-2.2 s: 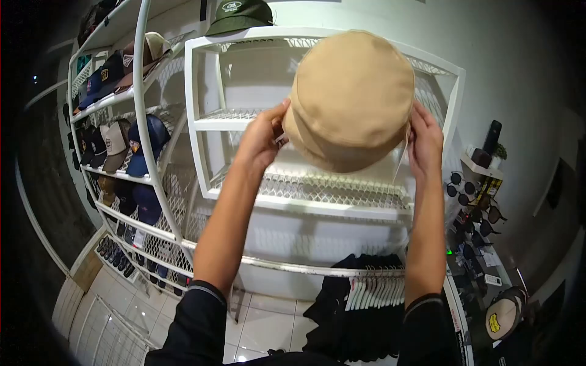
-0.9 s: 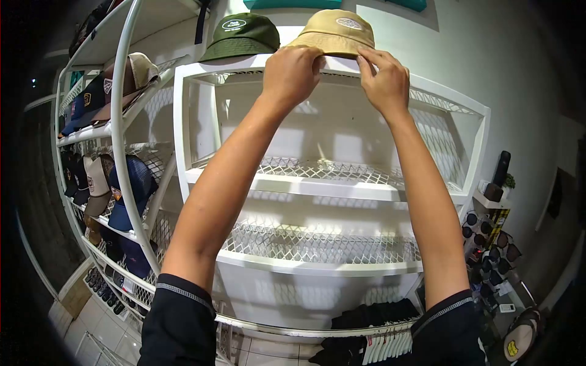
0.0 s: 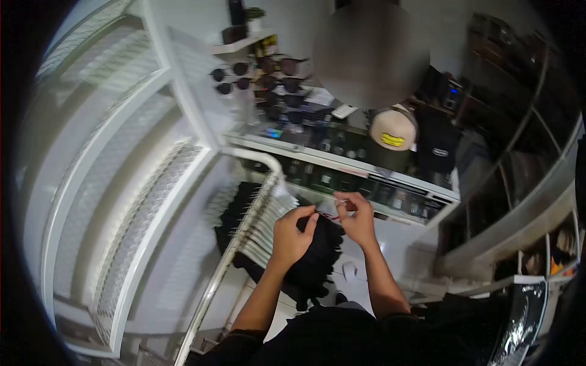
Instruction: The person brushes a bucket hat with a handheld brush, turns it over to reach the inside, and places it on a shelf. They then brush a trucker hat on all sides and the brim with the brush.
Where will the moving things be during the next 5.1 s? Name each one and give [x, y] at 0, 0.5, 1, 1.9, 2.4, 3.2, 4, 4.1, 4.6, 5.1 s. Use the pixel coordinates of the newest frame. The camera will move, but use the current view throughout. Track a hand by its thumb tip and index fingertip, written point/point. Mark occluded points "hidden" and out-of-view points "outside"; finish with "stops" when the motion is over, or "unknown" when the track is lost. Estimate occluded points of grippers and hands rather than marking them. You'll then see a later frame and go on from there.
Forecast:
olive and cream trucker hat with yellow patch: [393, 135] [395, 133] [399, 133] [439, 243] [425, 347] outside [491, 361] [485, 356] [453, 345] [432, 339]
lime green handheld brush: hidden hidden hidden hidden hidden hidden [512, 353] [516, 348] [494, 339] [472, 335]
left hand: [315, 215]/[312, 208] [375, 144]/[361, 133] [381, 149]/[363, 132] [398, 253]/[401, 251] [422, 310]/[427, 305] [487, 364]/outside [498, 328]/[486, 341] [492, 324]/[478, 333] [464, 305]/[454, 320] [446, 304]/[433, 313]
right hand: [340, 205]/[337, 195] [400, 157]/[413, 154] [396, 159]/[413, 153] [432, 277]/[437, 269] [452, 337]/[453, 333] unknown

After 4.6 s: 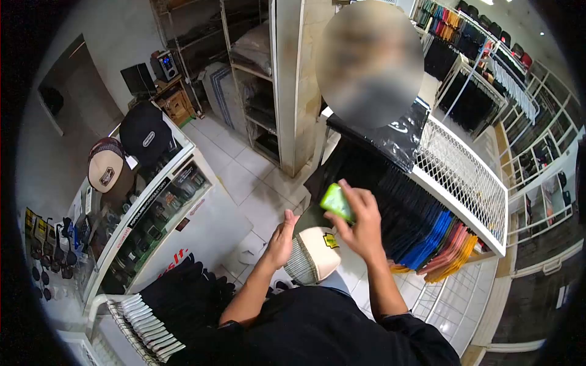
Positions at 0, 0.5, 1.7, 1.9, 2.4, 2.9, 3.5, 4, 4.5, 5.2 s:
olive and cream trucker hat with yellow patch: [314, 249] [295, 265] [286, 272] [277, 261] [274, 262] [270, 266] [272, 263] [267, 260] [270, 264] [272, 271]
lime green handheld brush: [338, 203] [299, 236] [282, 254] [305, 225] [273, 231] [249, 244] [258, 239] [284, 218] [261, 241] [249, 250]
left hand: [285, 205]/[307, 213] [269, 226]/[286, 231] [269, 239]/[271, 255] [259, 239]/[263, 253] [252, 240]/[255, 255] [247, 240]/[254, 255] [245, 240]/[251, 255] [241, 240]/[245, 256] [245, 241]/[248, 256] [244, 246]/[251, 260]
right hand: [329, 214]/[342, 183] [303, 242]/[309, 212] [291, 257]/[289, 232] [305, 228]/[317, 204] [276, 235]/[285, 207] [263, 250]/[264, 219] [266, 246]/[271, 215] [284, 225]/[296, 198] [268, 250]/[271, 220] [259, 256]/[261, 224]

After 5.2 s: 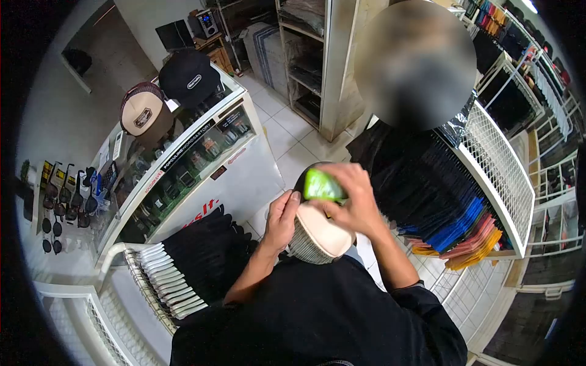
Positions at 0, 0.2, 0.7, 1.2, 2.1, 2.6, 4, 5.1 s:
olive and cream trucker hat with yellow patch: [321, 222] [317, 211] [317, 214] [311, 214] [315, 216] [314, 225] [319, 222] [318, 232]
lime green handheld brush: [323, 186] [351, 169] [343, 172] [351, 173] [346, 152] [317, 183] [339, 186] [328, 195]
left hand: [296, 193]/[300, 208] [285, 190]/[289, 206] [285, 192]/[293, 204] [278, 192]/[287, 204] [290, 196]/[291, 211] [293, 196]/[296, 211] [296, 183]/[302, 182] [292, 189]/[291, 192]
right hand: [316, 202]/[324, 168] [335, 181]/[352, 152] [330, 187]/[342, 157] [335, 187]/[350, 157] [331, 162]/[351, 137] [308, 201]/[317, 164] [332, 204]/[330, 171] [319, 219]/[319, 178]

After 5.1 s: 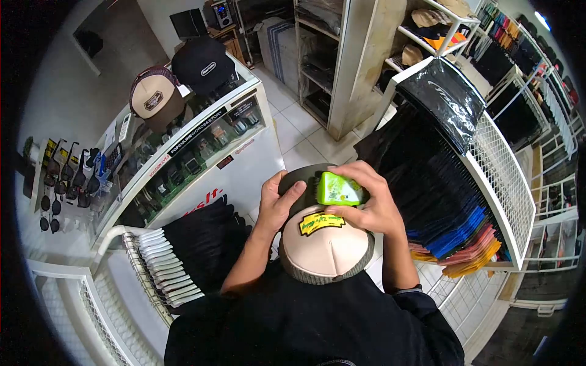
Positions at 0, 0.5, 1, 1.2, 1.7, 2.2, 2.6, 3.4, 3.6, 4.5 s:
olive and cream trucker hat with yellow patch: [325, 226] [326, 223] [326, 221] [321, 222] [327, 217] [327, 220] [313, 216] [315, 217] [329, 223] [319, 219]
lime green handheld brush: [340, 189] [349, 157] [339, 178] [350, 184] [348, 179] [359, 177] [354, 184] [352, 177] [344, 161] [343, 157]
left hand: [302, 181]/[301, 184] [304, 181]/[305, 181] [295, 171]/[296, 181] [294, 181]/[295, 189] [301, 186]/[302, 191] [304, 196]/[306, 194] [286, 190]/[291, 183] [293, 192]/[297, 186] [310, 197]/[312, 192] [292, 189]/[298, 181]
right hand: [329, 212]/[332, 172] [332, 171]/[349, 137] [327, 197]/[333, 157] [337, 202]/[343, 165] [337, 198]/[341, 163] [343, 197]/[349, 160] [345, 203]/[345, 170] [339, 195]/[342, 161] [331, 180]/[336, 142] [331, 174]/[333, 140]

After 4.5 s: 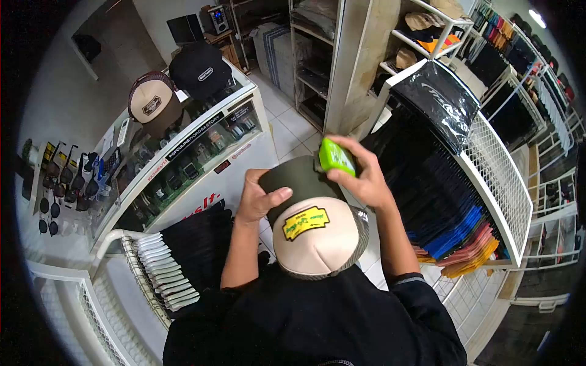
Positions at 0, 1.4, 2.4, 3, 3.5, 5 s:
olive and cream trucker hat with yellow patch: [315, 220] [318, 224] [320, 227] [316, 220] [317, 214] [324, 209]
lime green handheld brush: [337, 158] [351, 166] [325, 183] [331, 184] [321, 190] [347, 166]
left hand: [288, 190]/[294, 183] [293, 198]/[295, 195] [287, 193]/[292, 188] [299, 167]/[305, 178] [302, 165]/[303, 177] [292, 164]/[293, 183]
right hand: [326, 176]/[328, 142] [338, 181]/[346, 148] [319, 205]/[319, 165] [325, 206]/[318, 168] [319, 212]/[309, 175] [338, 180]/[341, 150]

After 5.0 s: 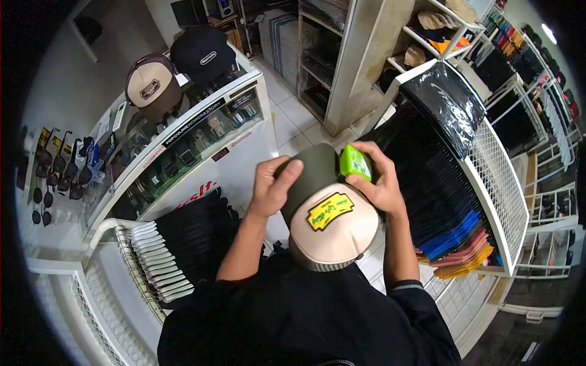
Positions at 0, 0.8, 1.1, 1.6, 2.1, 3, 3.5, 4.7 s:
olive and cream trucker hat with yellow patch: [330, 209] [332, 163] [340, 178] [329, 198] [334, 216] [338, 188] [358, 166] [330, 150]
lime green handheld brush: [355, 165] [399, 178] [402, 170] [384, 164] [363, 165] [390, 163] [393, 149] [340, 170]
left hand: [299, 160]/[298, 179] [285, 166]/[282, 169] [304, 195]/[305, 184] [300, 184]/[323, 175] [337, 197]/[346, 184] [323, 159]/[340, 162] [355, 137]/[367, 145] [316, 126]/[332, 135]
right hand: [345, 179]/[350, 148] [396, 184]/[390, 162] [382, 180]/[394, 151] [363, 186]/[373, 152] [356, 177]/[361, 141] [381, 179]/[389, 146] [383, 165]/[395, 128] [344, 184]/[339, 151]

